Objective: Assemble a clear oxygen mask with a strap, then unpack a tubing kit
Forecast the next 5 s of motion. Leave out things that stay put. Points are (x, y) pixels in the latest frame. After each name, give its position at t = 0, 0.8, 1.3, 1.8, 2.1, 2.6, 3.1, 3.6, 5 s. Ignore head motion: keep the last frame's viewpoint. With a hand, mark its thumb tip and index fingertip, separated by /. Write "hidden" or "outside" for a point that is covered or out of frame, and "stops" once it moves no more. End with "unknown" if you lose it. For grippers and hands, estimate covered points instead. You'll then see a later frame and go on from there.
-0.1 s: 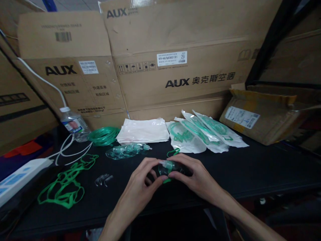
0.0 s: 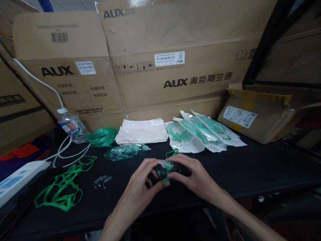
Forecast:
clear oxygen mask: (166, 169) (171, 161) (175, 153) (176, 155) (169, 164) (167, 171) (164, 174) (174, 164) (180, 165)
green elastic strap: (167, 171) (166, 163) (163, 168) (145, 169) (161, 165) (163, 165) (170, 182) (168, 180) (173, 194)
left hand: (167, 181)/(166, 165) (159, 174)/(162, 167) (151, 169)/(149, 185) (121, 168)/(118, 177) (161, 174)/(160, 165) (166, 171)/(167, 183) (169, 184)/(169, 199) (175, 182)/(171, 186) (168, 225)/outside
right hand: (168, 176)/(165, 164) (169, 172)/(166, 153) (175, 156)/(174, 145) (178, 159)/(176, 146) (172, 169)/(170, 154) (172, 179)/(165, 165) (175, 178)/(166, 171) (183, 166)/(177, 159) (175, 168)/(179, 165)

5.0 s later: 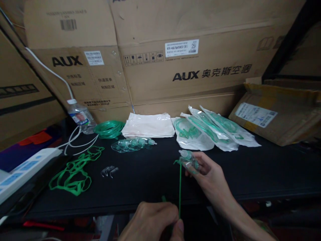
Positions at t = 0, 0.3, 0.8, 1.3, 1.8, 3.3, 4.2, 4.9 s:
clear oxygen mask: (189, 161) (183, 162) (183, 162) (188, 157) (184, 161) (178, 164) (171, 177) (173, 173)
green elastic strap: (180, 189) (171, 183) (174, 183) (185, 222) (81, 171) hidden hidden hidden
metal nose clip: (196, 165) (192, 167) (193, 167) (197, 163) (193, 167) (188, 168) (169, 185) (168, 175)
left hand: (174, 219)/outside (177, 173)/(169, 185) (174, 169)/(178, 173) (185, 207)/(183, 219) (79, 159)/(81, 162) unknown
right hand: (182, 164)/(186, 161) (180, 169)/(182, 162) (179, 167)/(181, 162) (184, 162)/(188, 160) (179, 165)/(181, 163) (177, 170)/(180, 164) (173, 180)/(169, 165) (175, 174)/(172, 164)

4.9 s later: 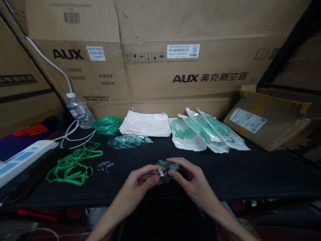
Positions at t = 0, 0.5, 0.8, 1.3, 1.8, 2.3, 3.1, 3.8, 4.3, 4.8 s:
clear oxygen mask: (166, 170) (166, 173) (169, 178) (172, 174) (171, 176) (171, 179) (174, 188) (168, 181) (171, 182) (168, 183)
metal nose clip: (161, 172) (161, 172) (163, 175) (165, 171) (164, 171) (164, 170) (168, 181) (158, 177) (159, 181) hidden
left hand: (163, 177)/(168, 171) (162, 177)/(166, 169) (164, 180)/(167, 172) (164, 177)/(164, 175) (165, 177)/(164, 176) (165, 177)/(165, 176) (166, 187)/(171, 174) (159, 184)/(161, 172) (160, 187)/(164, 176) (131, 175)/(133, 171)
right hand: (168, 172)/(165, 162) (167, 175)/(164, 165) (167, 179)/(165, 171) (171, 176)/(166, 163) (169, 176)/(164, 169) (171, 177)/(161, 174) (171, 176)/(164, 177) (166, 190)/(163, 172) (168, 186)/(164, 177) (166, 187)/(163, 178)

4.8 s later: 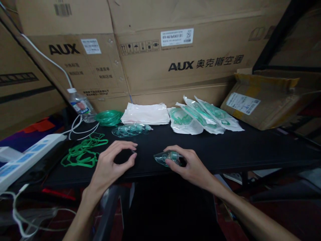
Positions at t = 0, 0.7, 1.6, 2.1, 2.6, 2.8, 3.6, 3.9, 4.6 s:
clear oxygen mask: (168, 159) (166, 157) (162, 151) (151, 132) (146, 128) (146, 128) (144, 129) (146, 128) (147, 128)
left hand: (135, 155)/(136, 151) (124, 155)/(123, 144) (159, 148)/(162, 147) (135, 133)/(138, 127) (136, 128)/(140, 123) (136, 128)/(141, 124) (136, 127)/(140, 123) (138, 127)/(141, 123) (160, 131)/(165, 127)
right hand: (166, 161)/(163, 155) (166, 163)/(163, 148) (164, 155)/(162, 145) (157, 127)/(158, 129) (152, 121)/(151, 125) (150, 122)/(150, 124) (148, 127)/(147, 123) (149, 126)/(149, 121) (203, 108)/(208, 108)

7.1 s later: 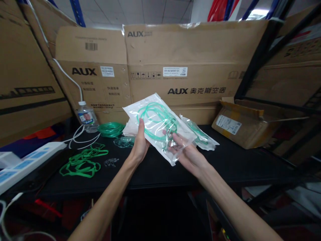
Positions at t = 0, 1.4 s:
white and clear plastic pouch: (158, 127) (149, 126)
green tubing kit: (160, 125) (188, 157)
left hand: (142, 118)/(155, 115) (135, 120)/(135, 127)
right hand: (172, 134)/(170, 132) (203, 163)/(199, 166)

